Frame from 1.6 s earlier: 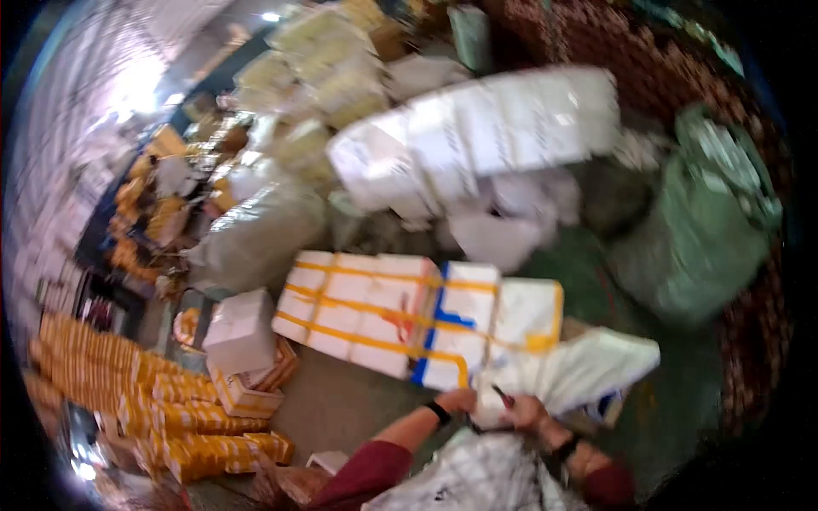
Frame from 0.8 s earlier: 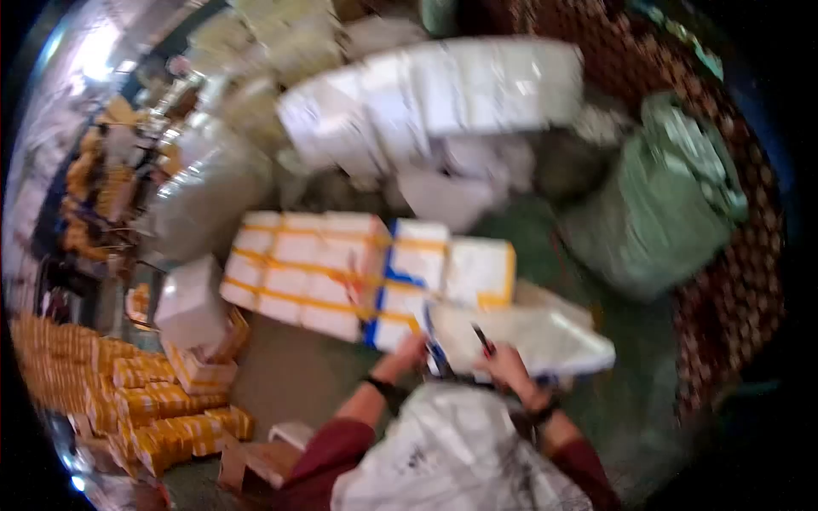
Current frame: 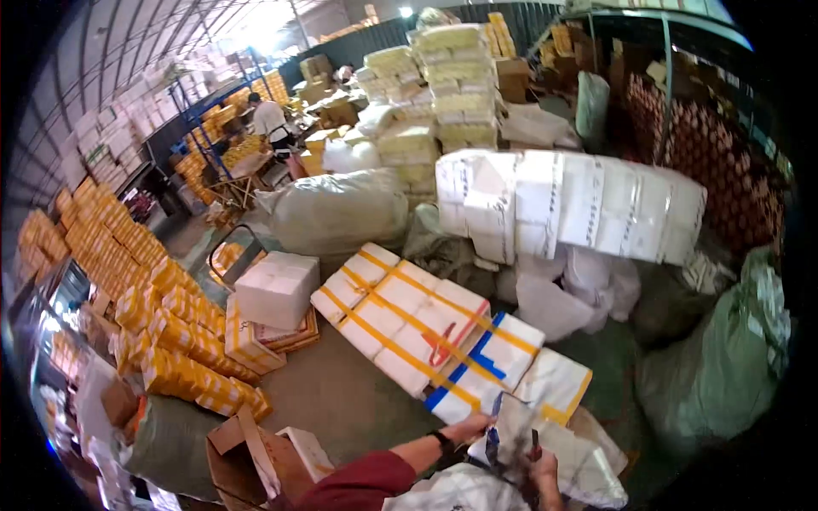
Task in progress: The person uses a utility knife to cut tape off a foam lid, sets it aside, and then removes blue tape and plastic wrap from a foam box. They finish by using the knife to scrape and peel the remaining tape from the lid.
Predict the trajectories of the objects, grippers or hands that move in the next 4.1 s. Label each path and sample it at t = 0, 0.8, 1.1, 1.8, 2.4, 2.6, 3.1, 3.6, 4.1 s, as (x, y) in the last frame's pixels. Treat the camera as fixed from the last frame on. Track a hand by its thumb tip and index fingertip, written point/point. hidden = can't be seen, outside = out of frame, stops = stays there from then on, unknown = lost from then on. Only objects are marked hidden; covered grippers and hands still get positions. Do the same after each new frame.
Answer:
white foam lid: (562, 454) (550, 367) (545, 366) (536, 376) (546, 383) (549, 401) (539, 416) (537, 412) (544, 417)
red and black utility knife: (534, 450) (561, 438) (538, 438) (539, 430) (539, 428) (538, 437) (581, 458) (567, 459) (593, 462)
blue and black tape: (492, 441) (515, 371) (520, 374) (509, 373) (516, 373) (498, 389) (475, 401) (487, 381) (489, 394)
left hand: (494, 423)/(490, 429) (510, 414)/(498, 422) (514, 425)/(501, 431) (510, 386)/(505, 390) (516, 439)/(516, 432) (501, 445)/(500, 438) (454, 411)/(456, 403) (508, 422)/(512, 411) (487, 393)/(484, 397)
right hand: (520, 459)/(530, 460) (535, 439)/(540, 428) (520, 434)/(523, 428) (518, 441)/(526, 430) (521, 441)/(530, 428) (525, 451)/(532, 437) (563, 475)/(564, 462) (547, 475)/(553, 459) (576, 475)/(578, 462)

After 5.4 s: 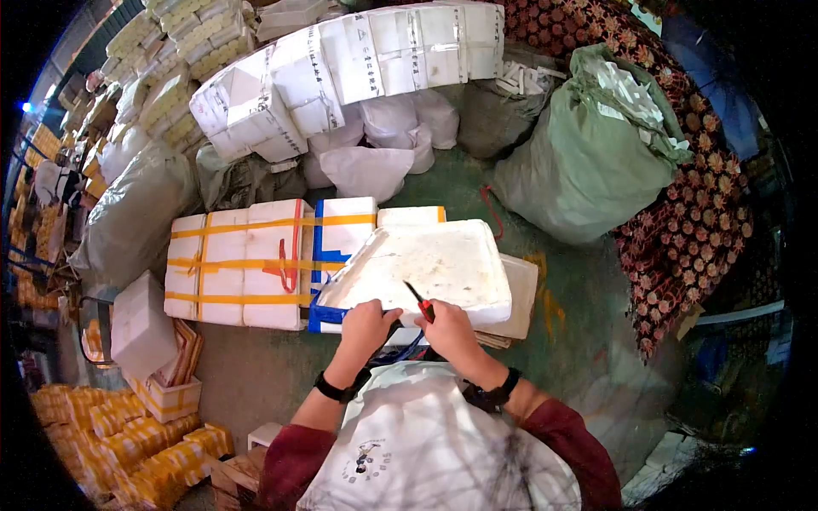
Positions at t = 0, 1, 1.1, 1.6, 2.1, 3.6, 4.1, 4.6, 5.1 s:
white foam lid: (422, 271) (419, 276) (425, 275) (434, 273) (422, 256) (443, 282) (445, 278) stops
red and black utility knife: (423, 305) (439, 296) (446, 290) (448, 294) (465, 283) (413, 320) (416, 320) (421, 314) (417, 310)
blue and black tape: (348, 318) (349, 296) (354, 300) (371, 300) (382, 299) (382, 341) (387, 342) (393, 337) (399, 340)
left hand: (395, 312)/(379, 320) (390, 303)/(377, 312) (393, 305)/(379, 315) (390, 305)/(381, 322) (397, 302)/(382, 321) (379, 326)/(380, 324) (384, 326)/(386, 325) (383, 318)/(385, 318) (391, 328)/(386, 322)
right hand: (419, 319)/(431, 312) (425, 312)/(439, 306) (433, 310)/(447, 302) (437, 310)/(451, 304) (446, 300)/(458, 290) (414, 334)/(421, 332) (418, 334)/(425, 330) (421, 329)/(429, 326) (418, 327)/(425, 322)

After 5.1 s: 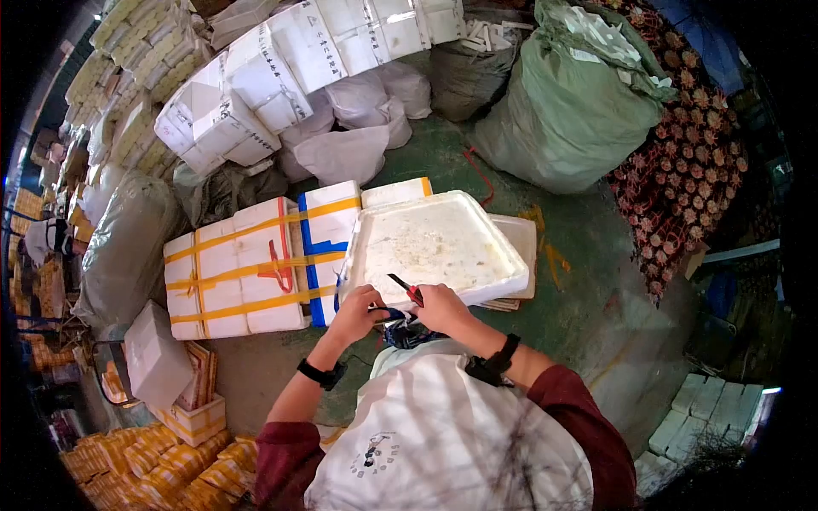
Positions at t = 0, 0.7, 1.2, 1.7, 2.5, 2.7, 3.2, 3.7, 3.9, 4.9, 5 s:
red and black utility knife: (410, 291) (423, 276) (416, 291) (416, 293) (420, 287) (416, 288) (417, 284) (425, 279) (427, 278) (420, 271) (428, 268)
blue and black tape: (396, 326) (394, 319) (397, 327) (402, 332) (403, 329) (402, 329) (404, 325) (402, 317) (387, 317) (370, 286) (371, 287)
left hand: (386, 314)/(380, 309) (383, 312)/(380, 314) (377, 308)/(376, 301) (395, 319)/(395, 315) (388, 317)/(390, 312) (384, 315)/(387, 313) (389, 301)/(387, 301) (382, 296)/(369, 314) (365, 315)/(353, 337) (390, 283)/(381, 301) (390, 292)/(383, 307)
right hand: (414, 309)/(421, 302) (421, 298)/(429, 287) (418, 308)/(427, 301) (422, 313)/(428, 305) (421, 307)/(431, 300) (418, 307)/(428, 299) (418, 305)/(428, 296) (422, 299)/(434, 291) (424, 297)/(435, 288) (415, 286)/(426, 277) (420, 285)/(431, 275)

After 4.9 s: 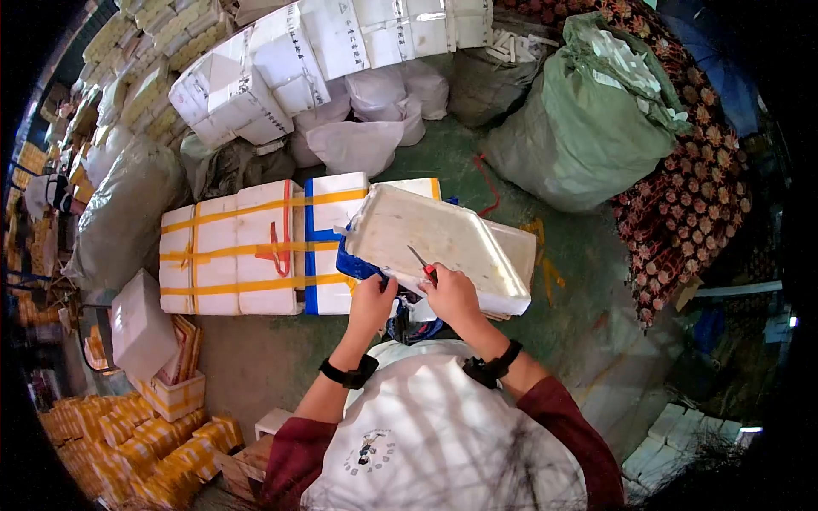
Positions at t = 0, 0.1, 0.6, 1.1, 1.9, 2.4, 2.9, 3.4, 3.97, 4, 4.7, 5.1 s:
white foam lid: (428, 247) (432, 245) (443, 247) (449, 246) (447, 246) (435, 241) (447, 244) (443, 247) (441, 246) (441, 246) (449, 250) (449, 252)
red and black utility knife: (428, 270) (436, 267) (447, 273) (437, 266) (450, 263) (464, 277) (426, 283) (421, 276) (451, 267) (450, 268) (434, 281) (428, 283)
blue and black tape: (377, 278) (377, 280) (386, 295) (398, 289) (401, 294) (390, 291) (385, 285) (382, 287) (382, 289) (382, 289) (394, 307) (389, 308)
left hand: (397, 278)/(386, 295) (396, 287)/(387, 302) (394, 305)/(387, 315) (410, 305)/(399, 314) (413, 312)/(398, 320) (400, 304)/(393, 314) (400, 286)/(402, 301) (403, 290)/(404, 296) (405, 294)/(399, 297) (405, 294)/(400, 297) (401, 321)/(391, 327) (376, 282)/(371, 301)
right hand: (422, 284)/(433, 277) (427, 283)/(438, 275) (434, 291)/(448, 282) (418, 282)/(422, 277) (438, 258)/(438, 266) (442, 276)/(445, 279) (408, 291)/(414, 294) (411, 288)/(418, 285) (426, 285)/(440, 279) (427, 285)/(442, 276) (428, 298)/(439, 287) (425, 299)/(434, 287)

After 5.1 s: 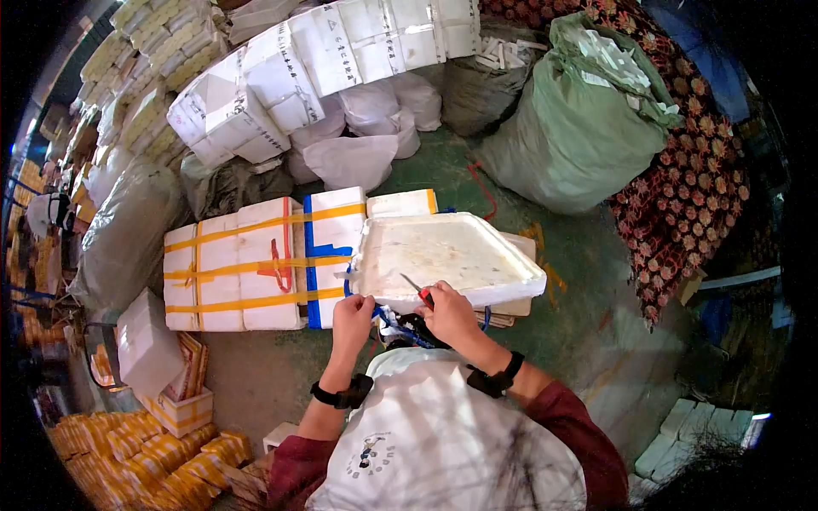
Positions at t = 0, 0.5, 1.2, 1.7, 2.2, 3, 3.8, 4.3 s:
white foam lid: (442, 262) (453, 262) (443, 255) (444, 248) (441, 254) (437, 268) (445, 279) (434, 270)
red and black utility knife: (423, 294) (445, 293) (467, 284) (444, 292) (504, 271) (519, 310) (557, 288) (519, 272)
blue and black tape: (386, 319) (387, 329) (389, 318) (397, 286) (406, 309) (408, 307) (413, 313) (401, 313)
left hand: (373, 295)/(369, 313) (378, 326)/(376, 337) (390, 313)/(388, 331) (420, 305)/(409, 324) (381, 328)/(378, 341) (380, 270)/(388, 284) (386, 281)/(391, 278) (332, 282)/(348, 293)
right hand: (421, 309)/(430, 297) (441, 309)/(448, 298) (457, 302)/(464, 288) (425, 304)/(432, 294) (480, 260)/(484, 271) (496, 307)/(496, 305) (550, 262)/(545, 270) (505, 247)/(506, 255)

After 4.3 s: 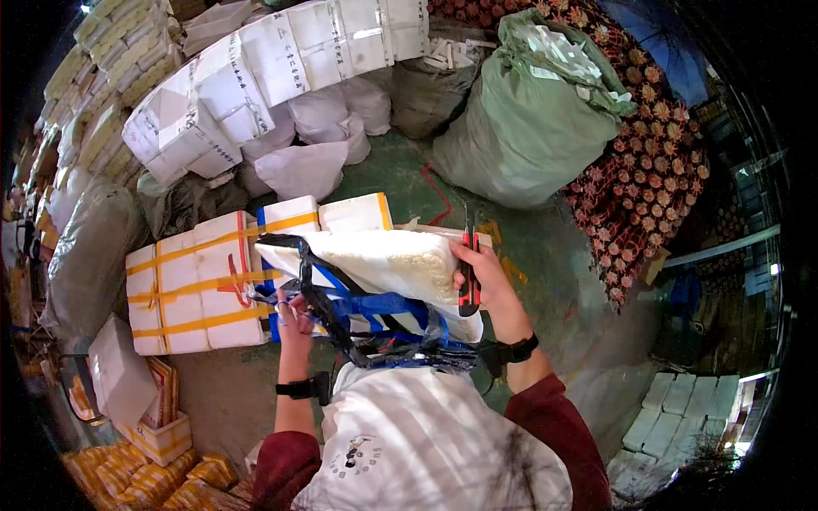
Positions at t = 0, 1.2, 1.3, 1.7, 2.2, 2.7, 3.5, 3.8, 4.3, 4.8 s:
white foam lid: (383, 271) (371, 251) (371, 257) (362, 267) (379, 263) (377, 257) (336, 278) (381, 278) (403, 266) (414, 280)
red and black utility knife: (469, 266) (502, 252) (492, 261) (480, 286) (522, 284) (425, 279) (421, 297) (423, 294) (430, 294) (454, 295)
blue and black tape: (358, 317) (306, 282) (314, 285) (322, 293) (342, 289) (349, 274) (290, 301) (320, 299) (317, 292) (342, 295)
left hand: (286, 292)/(303, 302) (295, 308)/(292, 303) (303, 316)/(302, 305) (295, 283)/(292, 287) (342, 262)/(339, 276) (346, 284)/(343, 289) (242, 317)/(267, 301) (284, 286)/(282, 299) (342, 297)/(344, 289) (292, 292)/(292, 291)
right hand: (453, 243)/(455, 250) (494, 229)/(488, 235) (483, 237)/(482, 243) (468, 271)/(470, 274) (498, 267)/(497, 263) (409, 281)/(421, 278) (402, 308)/(415, 304) (412, 312)/(426, 302) (423, 309)/(432, 296) (441, 311)/(454, 301)

